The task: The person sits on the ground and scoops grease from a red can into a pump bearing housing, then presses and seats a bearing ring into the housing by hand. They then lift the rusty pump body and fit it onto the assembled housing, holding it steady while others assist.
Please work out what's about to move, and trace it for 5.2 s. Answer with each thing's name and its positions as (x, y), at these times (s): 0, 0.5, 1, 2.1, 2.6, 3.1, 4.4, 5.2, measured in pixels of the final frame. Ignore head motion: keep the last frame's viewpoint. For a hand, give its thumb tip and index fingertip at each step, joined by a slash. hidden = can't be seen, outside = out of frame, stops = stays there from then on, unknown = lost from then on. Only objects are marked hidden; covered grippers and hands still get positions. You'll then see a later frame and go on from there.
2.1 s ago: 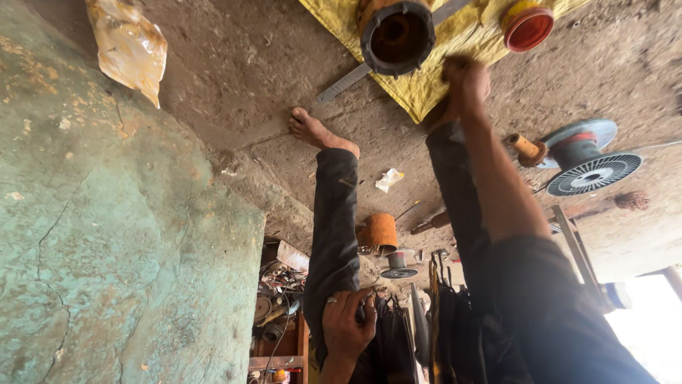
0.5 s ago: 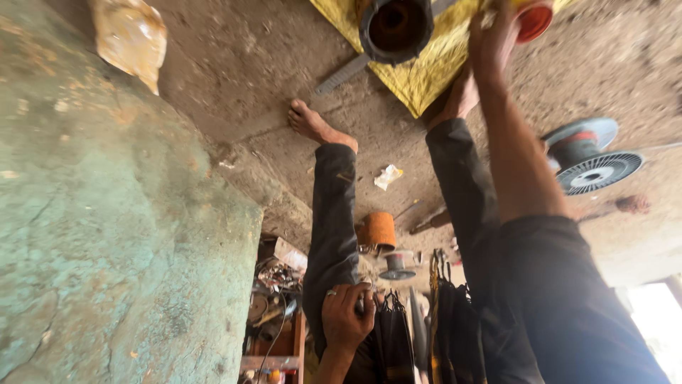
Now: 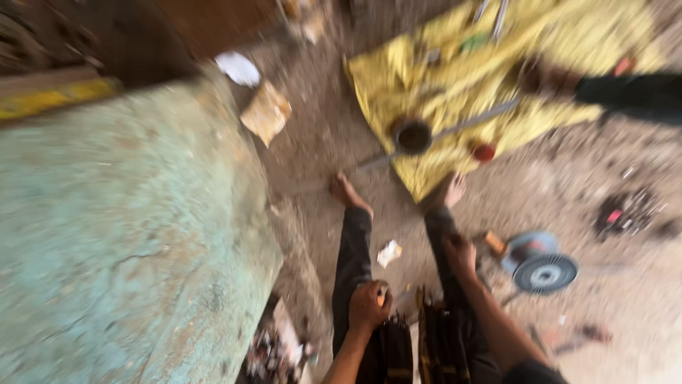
left hand: (389, 291)/(386, 286) (349, 272)/(351, 266) (327, 313)/(327, 303) outside outside outside outside outside
right hand: (441, 232)/(446, 229) (485, 233)/(479, 219) (465, 255)/(464, 238) (419, 318)/(393, 300) (346, 340)/(341, 313) (360, 330)/(359, 300) (341, 324)/(340, 295) (353, 331)/(351, 300)

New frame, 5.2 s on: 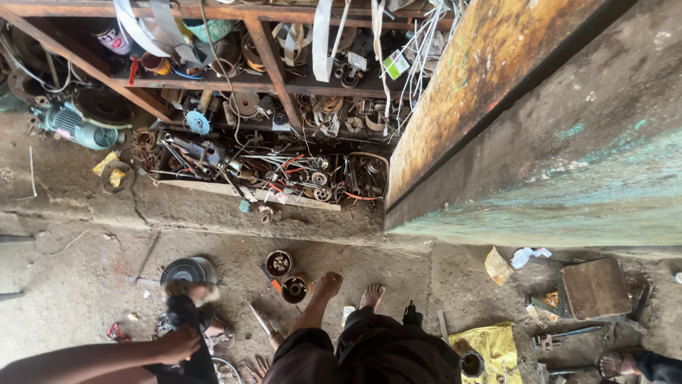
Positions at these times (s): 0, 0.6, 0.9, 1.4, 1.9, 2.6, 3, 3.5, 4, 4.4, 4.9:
left hand: (344, 271)/(340, 272) (351, 272)/(349, 273) (351, 283)/(351, 285) (343, 277)/(338, 282) (359, 276)/(353, 280) (399, 338)/(391, 334) outside outside outside outside outside
right hand: (471, 367)/(474, 360) (480, 357)/(483, 350) outside outside outside outside outside outside outside outside outside

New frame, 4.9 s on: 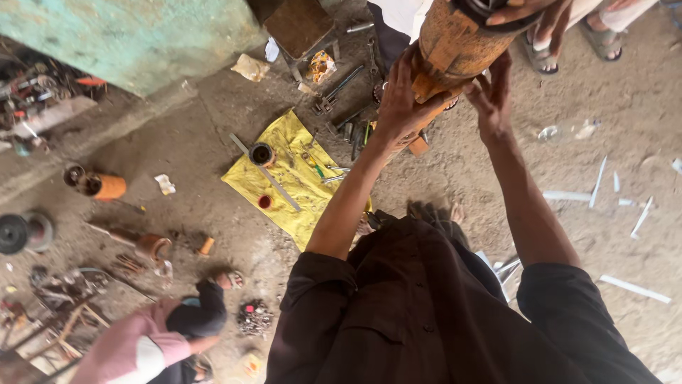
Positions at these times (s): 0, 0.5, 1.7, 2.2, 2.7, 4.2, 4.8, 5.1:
long rusty orange pump body: (450, 55) (418, 64) (401, 78) (408, 75) (417, 61) (407, 70) (413, 69) (399, 77)
left hand: (450, 100)/(412, 45) (462, 103)/(402, 41) (461, 93)/(403, 41) (465, 91)/(405, 41) (464, 86)/(401, 42) (454, 88)/(401, 44) (455, 84)/(396, 45) (470, 58)/(414, 31)
right hand: (468, 89)/(504, 35) (429, 79)/(430, 66) (426, 90)/(428, 65) (425, 68)/(423, 68) (429, 70)/(427, 70) (422, 72)/(423, 54) (425, 74)/(429, 58) (429, 81)/(441, 44)

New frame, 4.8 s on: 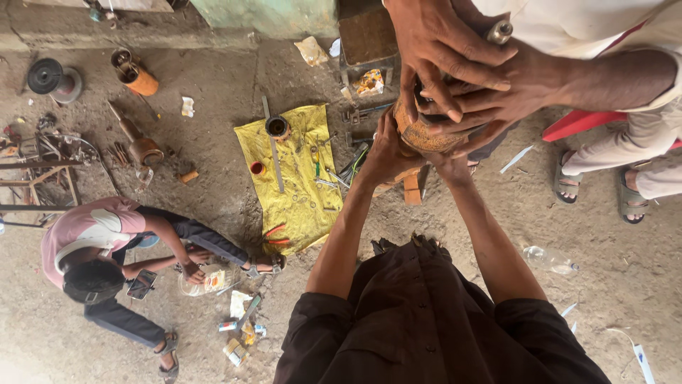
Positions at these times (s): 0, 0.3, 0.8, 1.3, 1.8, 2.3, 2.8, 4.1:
long rusty orange pump body: (426, 130) (411, 130) (436, 100) (424, 124) (429, 117) (425, 118) (434, 116) (433, 123)
left hand: (430, 162)/(397, 101) (407, 144)/(364, 96) (479, 90)/(470, 68) (288, 164)/(300, 156) (427, 181)/(390, 123) (435, 163)/(392, 114) (439, 159)/(397, 109) (456, 154)/(398, 89)
right hand: (415, 139)/(419, 127) (412, 146)/(430, 121) (422, 146)/(450, 98) (431, 141)/(468, 110) (435, 140)/(465, 110) (429, 141)/(459, 111) (430, 137)/(464, 106) (438, 144)/(449, 118)

